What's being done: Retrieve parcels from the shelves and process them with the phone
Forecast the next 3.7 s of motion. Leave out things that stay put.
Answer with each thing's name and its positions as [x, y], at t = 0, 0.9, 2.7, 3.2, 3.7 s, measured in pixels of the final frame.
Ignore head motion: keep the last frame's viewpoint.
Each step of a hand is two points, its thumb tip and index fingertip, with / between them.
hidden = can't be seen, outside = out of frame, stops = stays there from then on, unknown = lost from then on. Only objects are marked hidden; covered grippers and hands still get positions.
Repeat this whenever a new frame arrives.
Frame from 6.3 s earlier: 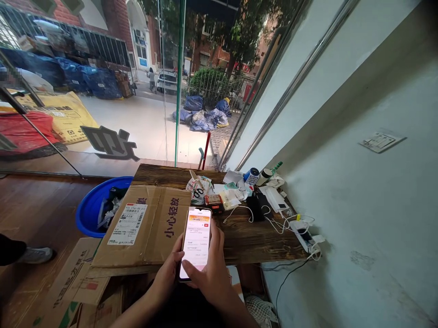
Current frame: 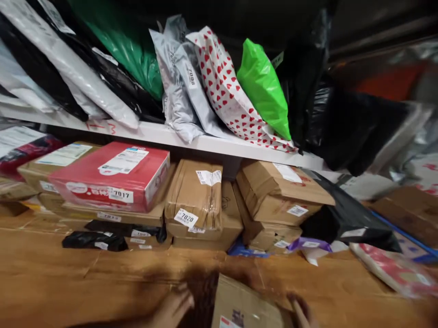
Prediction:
large cardboard box with purple Chinese lettering: [250, 308] outside stops
taped brown parcel labeled 7020: [196, 194] [196, 198] [194, 208] [294, 264] outside
left hand: [192, 285]/[190, 293] [161, 233]/[167, 229] [170, 212]/[179, 219] unknown
right hand: [281, 287]/[284, 282] [218, 212]/[204, 217] [213, 224]/[208, 229] unknown

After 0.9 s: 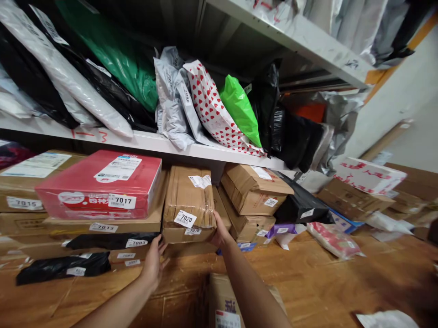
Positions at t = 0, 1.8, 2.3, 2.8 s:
taped brown parcel labeled 7020: [190, 199] [191, 205] [275, 234] [415, 282]
left hand: [158, 236]/[163, 233] [171, 210]/[178, 217] unknown
right hand: [211, 209]/[199, 216] [210, 217]/[205, 224] unknown

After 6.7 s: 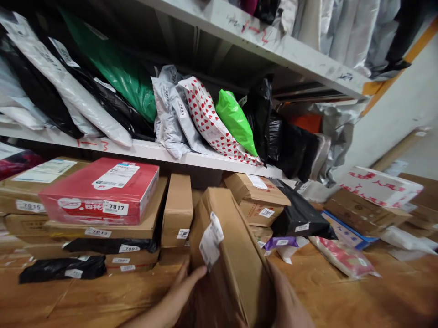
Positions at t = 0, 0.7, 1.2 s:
taped brown parcel labeled 7020: [229, 257] [203, 208] [203, 208]
left hand: [202, 264]/[197, 253] outside/[191, 325] outside
right hand: [236, 293]/[255, 248] [229, 245]/[232, 230] outside

